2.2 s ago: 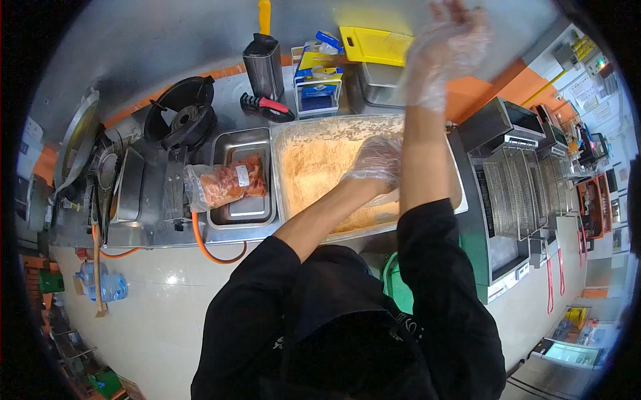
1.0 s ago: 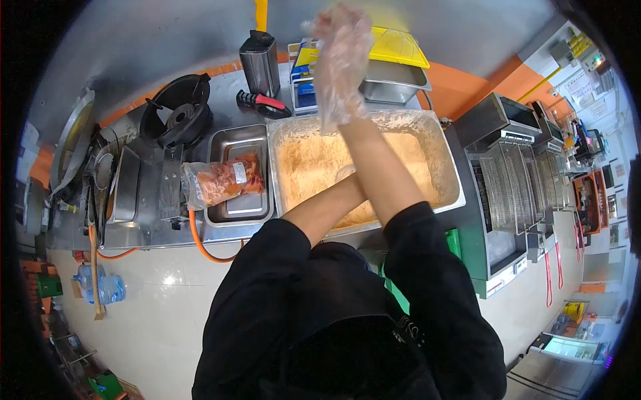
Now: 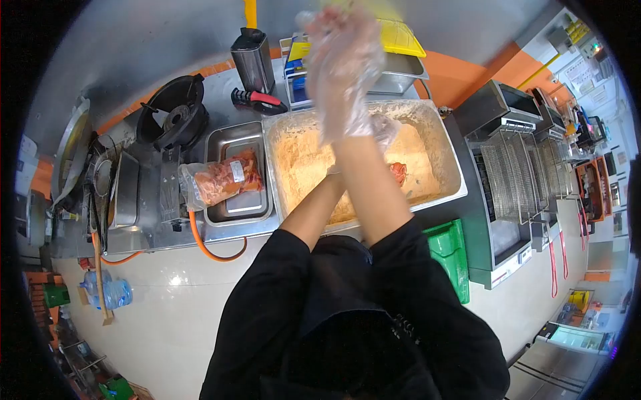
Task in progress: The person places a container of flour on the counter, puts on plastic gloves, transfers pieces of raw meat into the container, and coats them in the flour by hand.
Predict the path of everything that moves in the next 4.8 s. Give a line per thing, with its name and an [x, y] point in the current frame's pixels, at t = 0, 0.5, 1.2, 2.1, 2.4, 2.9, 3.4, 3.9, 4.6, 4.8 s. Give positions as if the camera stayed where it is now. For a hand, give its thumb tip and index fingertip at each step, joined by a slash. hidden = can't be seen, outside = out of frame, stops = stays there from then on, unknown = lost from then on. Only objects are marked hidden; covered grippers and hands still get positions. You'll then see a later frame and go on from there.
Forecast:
long narrow raw meat piece: hidden hidden hidden hidden hidden hidden [176, 170] [214, 246] [359, 156] [345, 165]
left hand: [404, 138]/[394, 137] [397, 134]/[390, 132] [273, 151]/[293, 138] [149, 275]/[153, 265] [150, 265]/[156, 257] [152, 263]/[157, 255] [155, 258]/[162, 249] [168, 214]/[176, 206] [168, 210]/[175, 201] [162, 226]/[171, 219]
right hand: [356, 10]/[348, 5] [339, 32]/[326, 28] [273, 60]/[261, 53] [203, 183]/[204, 178] [197, 189]/[196, 185] [193, 197]/[192, 192] [162, 179]/[161, 170] [165, 190]/[177, 149] [352, 159]/[357, 143] [315, 147]/[323, 129]

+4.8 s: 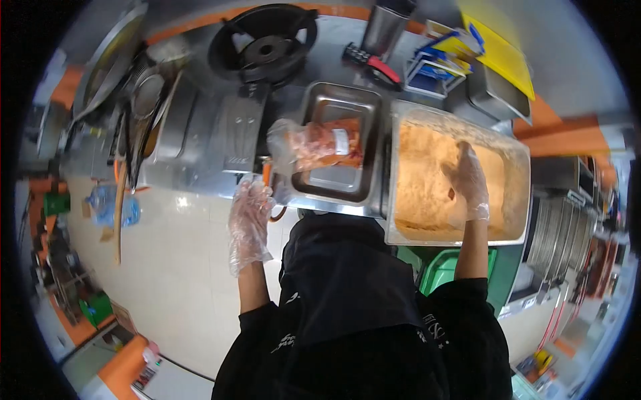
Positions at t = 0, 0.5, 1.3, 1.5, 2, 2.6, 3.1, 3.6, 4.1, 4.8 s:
clear plastic bag of raw meat: [319, 144] [334, 138] [299, 149] [303, 150] [314, 148] [314, 148] [311, 152] [327, 145] [332, 147] [335, 146]
rounded raw meat piece: hidden hidden [293, 137] [296, 138] [343, 130] [434, 175] stops
left hand: [242, 188]/[251, 178] [211, 229]/[218, 217] [217, 211]/[226, 203] [214, 212]/[223, 203] [221, 206]/[230, 197] [225, 192]/[235, 184] [205, 222]/[214, 211] [203, 221]/[211, 211] [200, 228]/[208, 218] [200, 225]/[207, 216]
right hand: [447, 161]/[458, 146] [289, 151]/[293, 148] [290, 149]/[295, 137] [294, 145]/[303, 133] [369, 122]/[360, 108] [440, 156]/[453, 139] [291, 166]/[296, 152] [301, 168]/[307, 156] [311, 154]/[315, 146] [316, 152]/[319, 144]

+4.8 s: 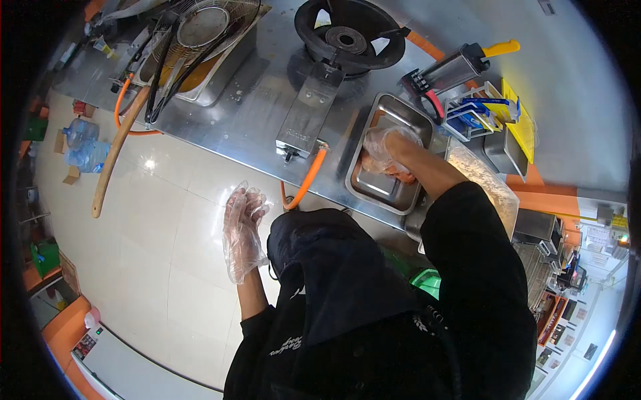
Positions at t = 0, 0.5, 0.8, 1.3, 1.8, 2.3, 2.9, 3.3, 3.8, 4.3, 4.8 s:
clear plastic bag of raw meat: [387, 156] [388, 157] [391, 160] [405, 154] [405, 154] [405, 154] [394, 153] [396, 152] [394, 144] [398, 147] [398, 151]
small round raw meat piece: hidden hidden [377, 139] [454, 176] [469, 196] [454, 181] stops
left hand: [240, 197]/[245, 188] [244, 195]/[249, 185] [245, 196]/[250, 187] [269, 183]/[273, 174] [292, 175]/[294, 167] [282, 180]/[285, 174] [247, 195]/[251, 185] [244, 197]/[248, 188] [240, 203]/[244, 193] [232, 208]/[237, 197] [244, 196]/[248, 187]
right hand: [374, 156]/[375, 150] [376, 161]/[378, 153] [382, 160]/[376, 137] [475, 183]/[473, 166] [487, 194]/[485, 193] [387, 151]/[383, 147] [386, 154]/[393, 145] [381, 152]/[387, 147] [375, 140]/[379, 134] [383, 141]/[386, 134] [406, 141]/[411, 131]

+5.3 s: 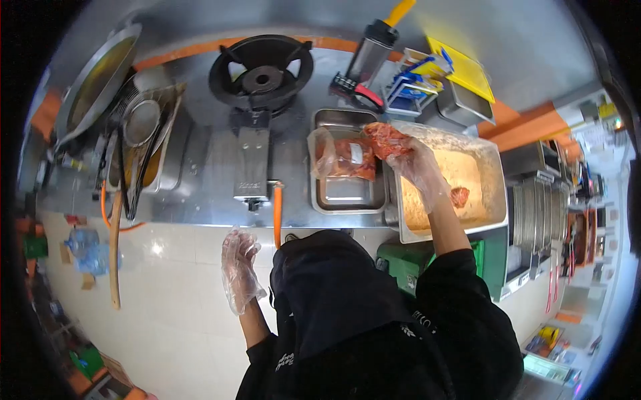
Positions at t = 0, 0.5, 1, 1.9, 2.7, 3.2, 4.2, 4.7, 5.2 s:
clear plastic bag of raw meat: [343, 157] [343, 157] [343, 157] [343, 157] [354, 158] [362, 157] stops
large tapered raw meat piece: [386, 141] [441, 174] [431, 161] [410, 170] [404, 181] stops
small dark raw meat piece: hidden hidden hidden hidden hidden hidden [480, 185] [442, 167] [442, 167]
left hand: [234, 239]/[237, 231] [258, 221]/[259, 211] [280, 215]/[277, 208] [302, 204]/[298, 197] [237, 244]/[235, 234] [244, 241]/[244, 233] [321, 206]/[317, 199] [425, 170]/[415, 165] [423, 183]/[412, 175]
right hand: [403, 142]/[394, 139] [459, 174]/[453, 172] [456, 165]/[448, 161] [426, 166]/[432, 164] [321, 170]/[322, 163] [340, 180]/[335, 166] [472, 184]/[479, 184] [472, 173]/[478, 159] [453, 153]/[444, 151]

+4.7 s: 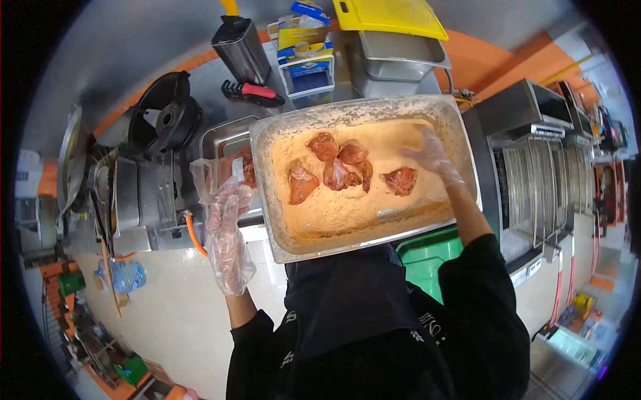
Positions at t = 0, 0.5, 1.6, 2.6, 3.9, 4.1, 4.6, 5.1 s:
left hand: [231, 199]/[234, 190] [235, 214]/[236, 201] [299, 169]/[299, 171] [301, 200]/[306, 189] [299, 182]/[307, 189] [320, 209]/[314, 210] [295, 158]/[293, 164] [300, 162]/[300, 168]
right hand: [400, 151]/[415, 126] [360, 131]/[358, 128] [327, 165]/[323, 160] [390, 180]/[385, 164] [354, 176]/[350, 175] [338, 214]/[333, 199] [356, 134]/[354, 137] [350, 150]/[350, 144]

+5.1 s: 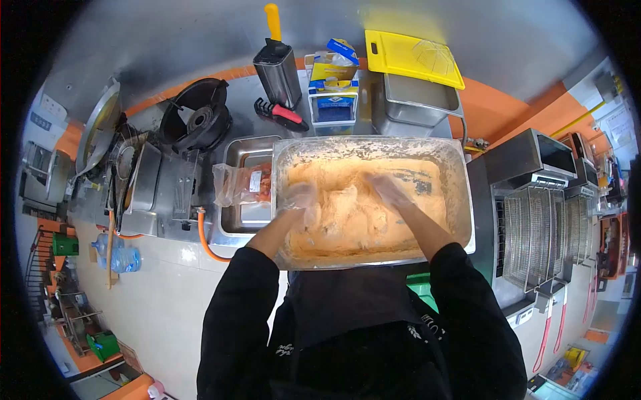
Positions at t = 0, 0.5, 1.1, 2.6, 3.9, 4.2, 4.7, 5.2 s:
left hand: [313, 185]/[312, 191] [314, 171]/[312, 175] [316, 198]/[319, 197] [327, 193]/[324, 190] [320, 189]/[319, 184] [334, 198]/[331, 195] [337, 201]/[339, 207] [336, 210]/[339, 215]
right hand: [359, 181]/[360, 176] [358, 156]/[347, 162] [338, 189]/[339, 197] [349, 176]/[343, 178] [352, 189]/[352, 184] [345, 190]/[345, 187] [343, 202]/[340, 195] [349, 211]/[351, 211]

